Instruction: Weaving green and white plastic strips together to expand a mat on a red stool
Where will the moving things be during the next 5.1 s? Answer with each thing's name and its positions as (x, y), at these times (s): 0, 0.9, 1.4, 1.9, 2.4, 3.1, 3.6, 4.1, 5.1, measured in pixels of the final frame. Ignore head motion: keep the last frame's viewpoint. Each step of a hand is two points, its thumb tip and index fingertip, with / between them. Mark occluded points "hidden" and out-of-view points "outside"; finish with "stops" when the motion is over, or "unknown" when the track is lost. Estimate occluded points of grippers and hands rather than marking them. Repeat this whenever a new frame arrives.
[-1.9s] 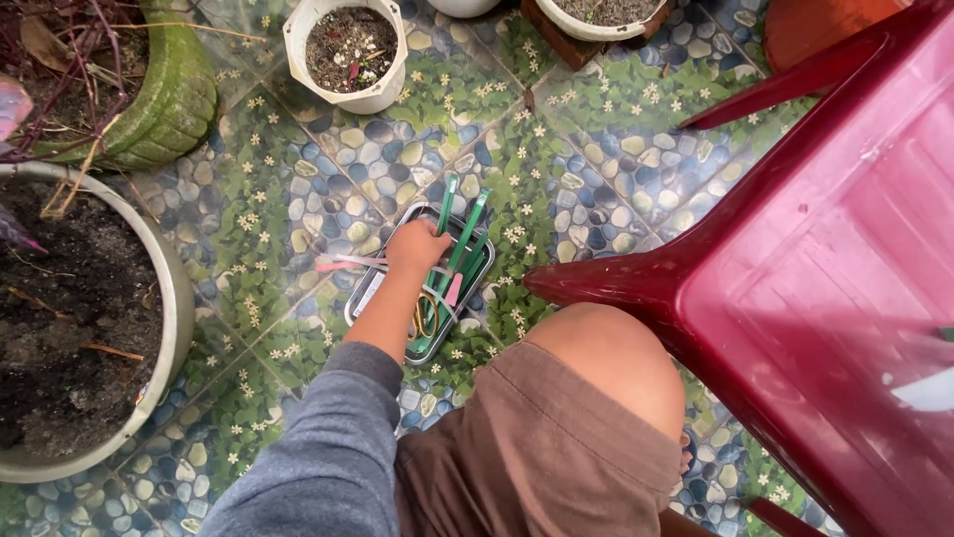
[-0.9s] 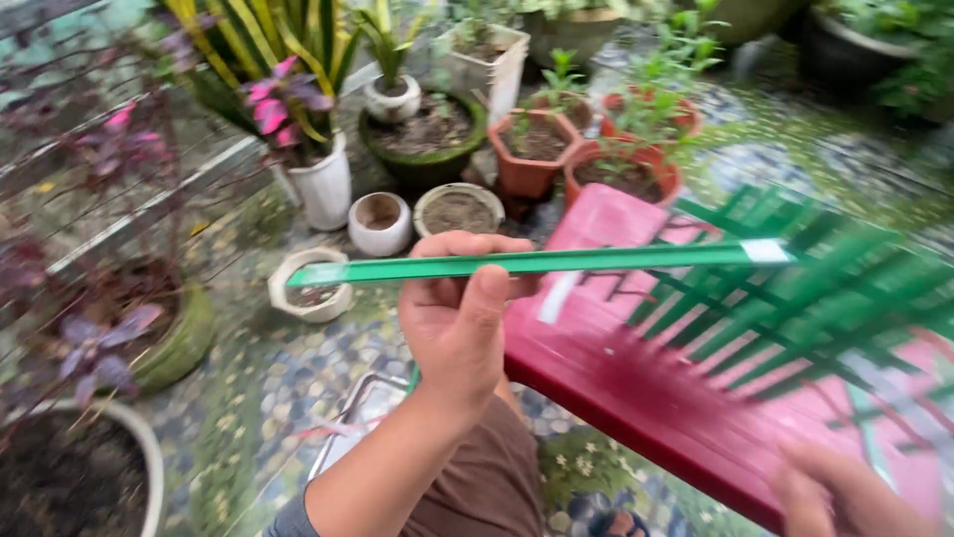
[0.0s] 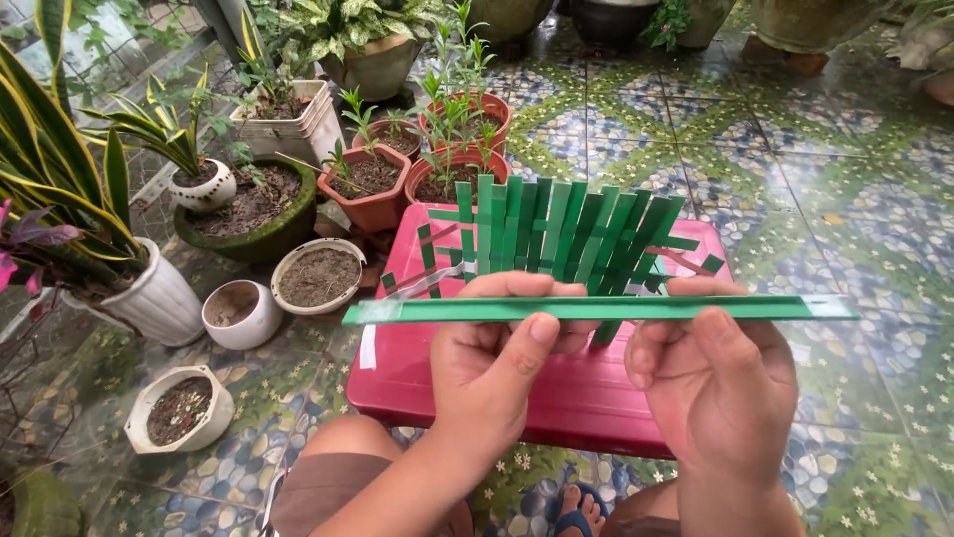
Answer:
folded green plastic edge strip: (599, 309) (651, 211) (672, 234) (701, 249) (725, 262) (748, 285) (767, 329) (792, 386) (644, 206)
woven green and white strip mat: (555, 254) (555, 254) (555, 254) (555, 254) (551, 254) (549, 278) (547, 278) (547, 282) (554, 288)
left hand: (550, 317)/(550, 284) (445, 200)/(436, 178) (453, 220)/(447, 195) (406, 208)/(395, 202) (425, 238)/(424, 237) (419, 265)/(418, 275) (418, 280)/(422, 285) (437, 285)/(425, 280) (443, 225)/(463, 208)
right hand: (711, 314)/(675, 289) (814, 240)/(815, 214) (900, 324)/(881, 277) (871, 260)/(865, 254) (695, 272)/(711, 295) (709, 293)/(718, 306) unknown

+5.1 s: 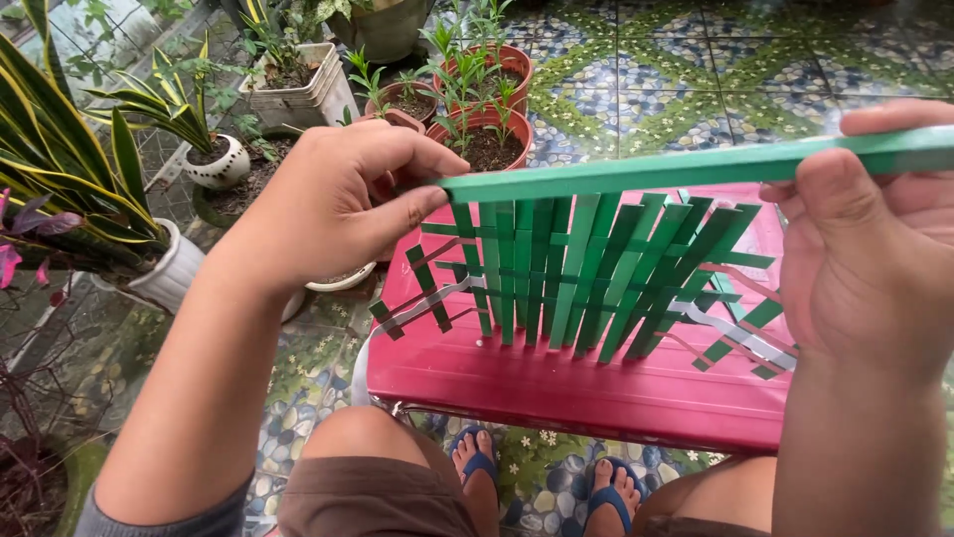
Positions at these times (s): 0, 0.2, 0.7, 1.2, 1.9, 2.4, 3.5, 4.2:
folded green plastic edge strip: (693, 167) (687, 159) (653, 158) (647, 162) (650, 161) (649, 147) (641, 131) (645, 149)
left hand: (440, 200)/(463, 178) (438, 190)/(466, 175) (422, 202)/(458, 188) (436, 208)/(454, 199) (464, 207)/(458, 195) (455, 206)/(450, 204) (460, 201)/(458, 210) (465, 207)/(465, 195)
right hand: (830, 150)/(852, 126) (832, 134)/(882, 102) (795, 138)/(866, 97) (788, 143)/(842, 99) (784, 141)/(834, 95) (804, 121)/(869, 54) (740, 182)/(789, 97) (824, 149)/(867, 85)

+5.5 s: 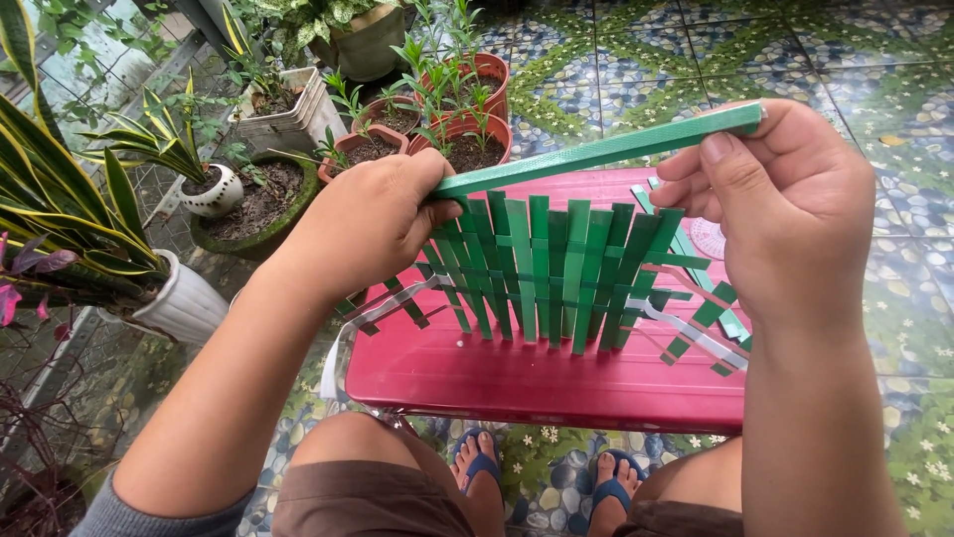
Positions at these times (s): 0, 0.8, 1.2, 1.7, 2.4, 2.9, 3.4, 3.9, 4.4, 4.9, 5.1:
folded green plastic edge strip: (574, 157) (572, 165) (570, 166) (564, 168) (560, 171) (561, 171) (558, 175) (553, 174) (546, 175) stops
left hand: (447, 208)/(431, 199) (478, 215)/(454, 204) (475, 212)/(451, 200) (479, 210)/(468, 190) (478, 214)/(474, 204) (478, 213)/(468, 205) (514, 224)/(495, 190) (512, 212)/(468, 198) (505, 210)/(476, 194) (521, 208)/(511, 181) (521, 211)/(494, 191)
right hand: (713, 135)/(704, 133) (710, 138)/(698, 139) (708, 141)/(698, 141) (706, 154)/(692, 157) (700, 152)/(686, 155) (699, 153)/(688, 156) (697, 164)/(681, 178) (696, 159)/(684, 172) (687, 165)/(678, 167) stops

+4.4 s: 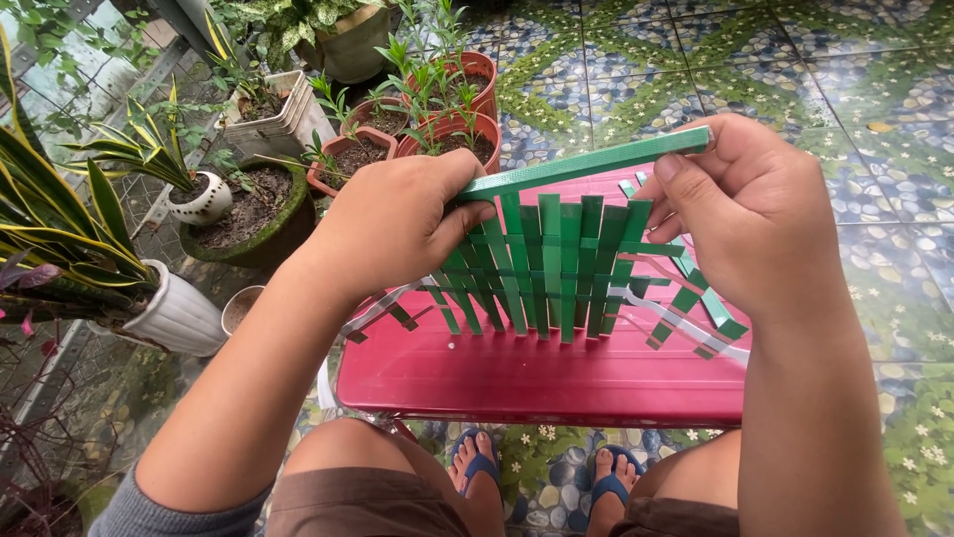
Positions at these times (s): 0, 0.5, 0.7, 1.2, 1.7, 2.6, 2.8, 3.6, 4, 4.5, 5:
folded green plastic edge strip: (525, 176) (521, 178) (518, 179) (516, 181) (514, 179) (511, 187) stops
left hand: (486, 212)/(456, 196) (501, 209)/(491, 183) (502, 212)/(475, 193) (495, 210)/(475, 189) (495, 207)/(455, 197) (490, 210)/(470, 197) (502, 219)/(480, 194) (512, 211)/(506, 186) (530, 208)/(512, 185) stops
right hand: (666, 161)/(657, 164) (667, 162)/(658, 167) (665, 163)/(656, 165) (665, 172)/(653, 176) (660, 172)/(652, 176) (656, 183)/(650, 199) (658, 184)/(649, 196) (655, 188)/(645, 199) (652, 188)/(640, 192) (646, 189)/(640, 203) (650, 188)/(637, 195)

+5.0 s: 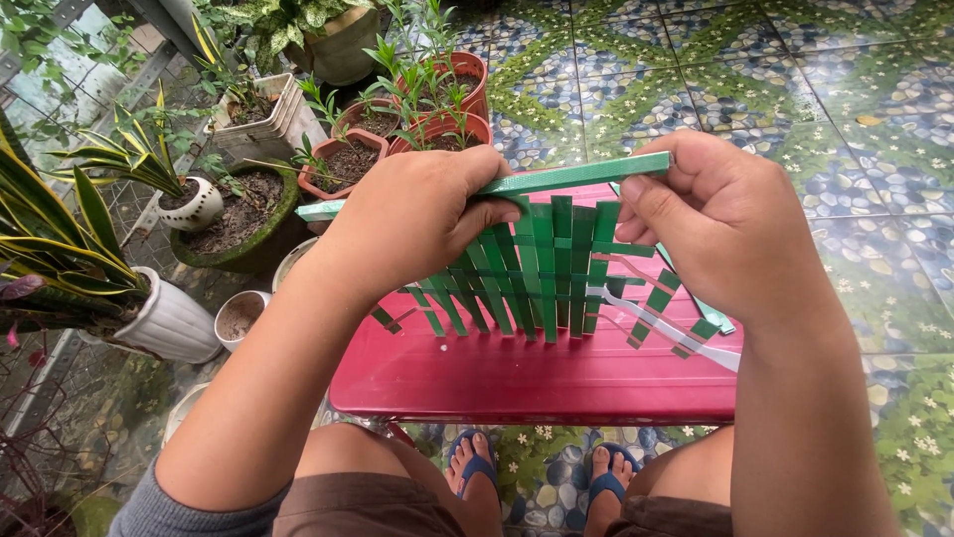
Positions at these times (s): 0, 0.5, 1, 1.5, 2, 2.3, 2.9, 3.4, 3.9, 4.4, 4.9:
folded green plastic edge strip: (486, 188) (484, 189) (482, 192) (479, 192) (476, 189) stops
left hand: (511, 214)/(491, 187) (506, 208)/(483, 195) (525, 223)/(504, 187) (533, 210)/(517, 192) (531, 208)/(507, 186) (527, 205)/(505, 189) (544, 206)/(512, 194) (574, 222)/(538, 192) (567, 212)/(538, 196) (564, 207)/(528, 189) (590, 206)/(552, 192)
right hand: (631, 186)/(619, 193) (633, 187)/(621, 199) (634, 195)/(621, 216) (630, 195)/(618, 211) (625, 186)/(608, 196) (623, 194)/(611, 205) (620, 192)/(607, 201) (612, 201)/(594, 197) (614, 196)/(602, 206) (612, 193)/(603, 211) (614, 196)/(604, 214)

